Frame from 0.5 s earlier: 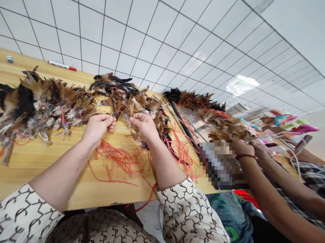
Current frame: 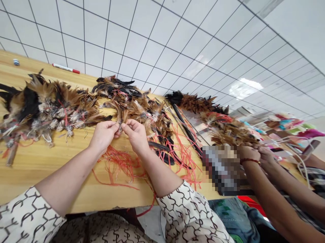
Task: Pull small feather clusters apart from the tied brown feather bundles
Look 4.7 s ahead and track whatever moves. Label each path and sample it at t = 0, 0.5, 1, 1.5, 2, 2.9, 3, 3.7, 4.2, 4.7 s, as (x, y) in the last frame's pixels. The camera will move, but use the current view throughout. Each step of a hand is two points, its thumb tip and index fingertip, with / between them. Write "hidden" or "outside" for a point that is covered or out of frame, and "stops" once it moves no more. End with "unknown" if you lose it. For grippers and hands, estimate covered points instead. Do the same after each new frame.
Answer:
small bunch of brown feathers: (121, 116) (120, 117) (121, 116) (125, 119) (127, 119) (119, 114) (119, 114) (123, 119) (121, 116) (124, 117)
left hand: (124, 123)/(120, 129) (122, 124)/(118, 130) (124, 124)/(120, 130) (125, 130)/(121, 135) (120, 128)/(120, 135) (118, 123)/(120, 128) (119, 123)/(121, 127) (122, 128)/(122, 133) (118, 125)/(118, 132) (119, 126)/(120, 133)
right hand: (120, 123)/(125, 127) (120, 123)/(124, 126) (121, 123)/(125, 124) (121, 127)/(123, 128) (122, 122)/(127, 130) (138, 129)/(135, 131) (132, 126)/(134, 128) (130, 122)/(132, 127) (139, 117)/(143, 122) (120, 126)/(124, 130)

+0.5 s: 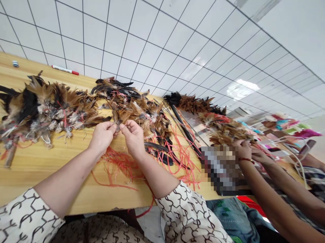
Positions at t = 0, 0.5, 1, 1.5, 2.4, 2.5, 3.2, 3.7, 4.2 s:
small bunch of brown feathers: (118, 117) (120, 117) (123, 120) (126, 120) (118, 115) (118, 115) (122, 120) (120, 117) (123, 118)
left hand: (121, 125)/(117, 131) (123, 125)/(118, 131) (124, 130)/(120, 136) (119, 129)/(119, 136) (117, 124)/(119, 128) (118, 124)/(120, 128) (120, 129)/(121, 134) (117, 126)/(117, 133) (118, 127)/(119, 134)
right hand: (119, 124)/(123, 127) (119, 124)/(124, 125) (120, 128)/(122, 129) (121, 123)/(126, 130) (137, 130)/(134, 131) (131, 126)/(133, 129) (129, 123)/(130, 128) (138, 118)/(141, 123) (119, 127)/(123, 130)

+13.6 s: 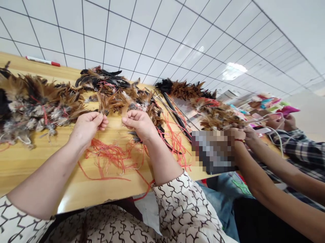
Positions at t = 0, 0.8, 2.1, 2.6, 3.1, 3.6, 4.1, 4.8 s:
small bunch of brown feathers: (105, 105) (114, 111) (99, 100) (99, 100) (99, 100) (100, 101) (100, 100) (96, 98)
left hand: (105, 115)/(106, 119) (108, 121)/(107, 128) (97, 111)/(100, 114) (97, 111)/(99, 115) (97, 111)/(99, 115) (98, 112)/(100, 115) (97, 112)/(100, 115) (94, 109)/(97, 111)
right hand: (119, 118)/(126, 121) (108, 116)/(114, 122) (143, 111)/(140, 113) (147, 104)/(148, 102) (125, 118)/(129, 119) (135, 116)/(136, 118) (139, 110)/(140, 109) (119, 110)/(116, 105)

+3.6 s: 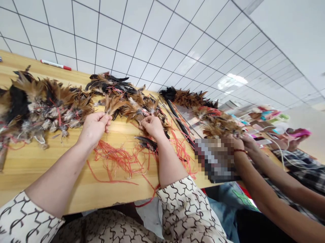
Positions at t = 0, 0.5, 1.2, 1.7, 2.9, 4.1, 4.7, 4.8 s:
small bunch of brown feathers: (111, 106) (111, 106) (108, 103) (107, 102) (126, 124) (101, 96) (109, 103) (110, 104)
tied brown feather bundle: (133, 111) (133, 111) (129, 107) (126, 108) (127, 130) (120, 124) stops
long black feather: hidden hidden hidden hidden hidden (123, 110) (118, 112) (116, 116)
left hand: (109, 116)/(111, 120) (108, 116)/(111, 120) (105, 113)/(109, 116) (105, 113)/(108, 115) (117, 123)/(119, 129) (100, 109)/(102, 114) (107, 114)/(110, 119) (109, 115)/(111, 121)
right hand: (141, 122)/(142, 124) (145, 116)/(147, 115) (126, 115)/(123, 110) (126, 115)/(125, 116) (118, 128)/(120, 126) (136, 115)/(139, 114) (123, 121)/(124, 117) (119, 122)/(119, 119)

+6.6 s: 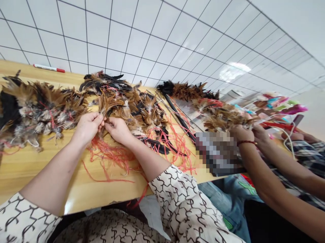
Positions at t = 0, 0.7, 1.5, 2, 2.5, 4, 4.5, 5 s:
small bunch of brown feathers: (106, 105) (113, 111) (107, 105) (101, 99) (99, 98) (104, 103) stops
left hand: (103, 116)/(104, 121) (109, 121)/(107, 128) (104, 116)/(106, 122) (96, 112)/(96, 117) (96, 109)/(100, 115) (107, 116)/(104, 118) (109, 114)/(104, 118) (110, 117)/(107, 119)
right hand: (103, 124)/(105, 127) (106, 119)/(112, 119) (104, 125)/(109, 124) (106, 132)/(109, 136) (106, 122)/(114, 127) (105, 128)/(110, 130) (101, 127)/(109, 130) (106, 125)/(109, 131)

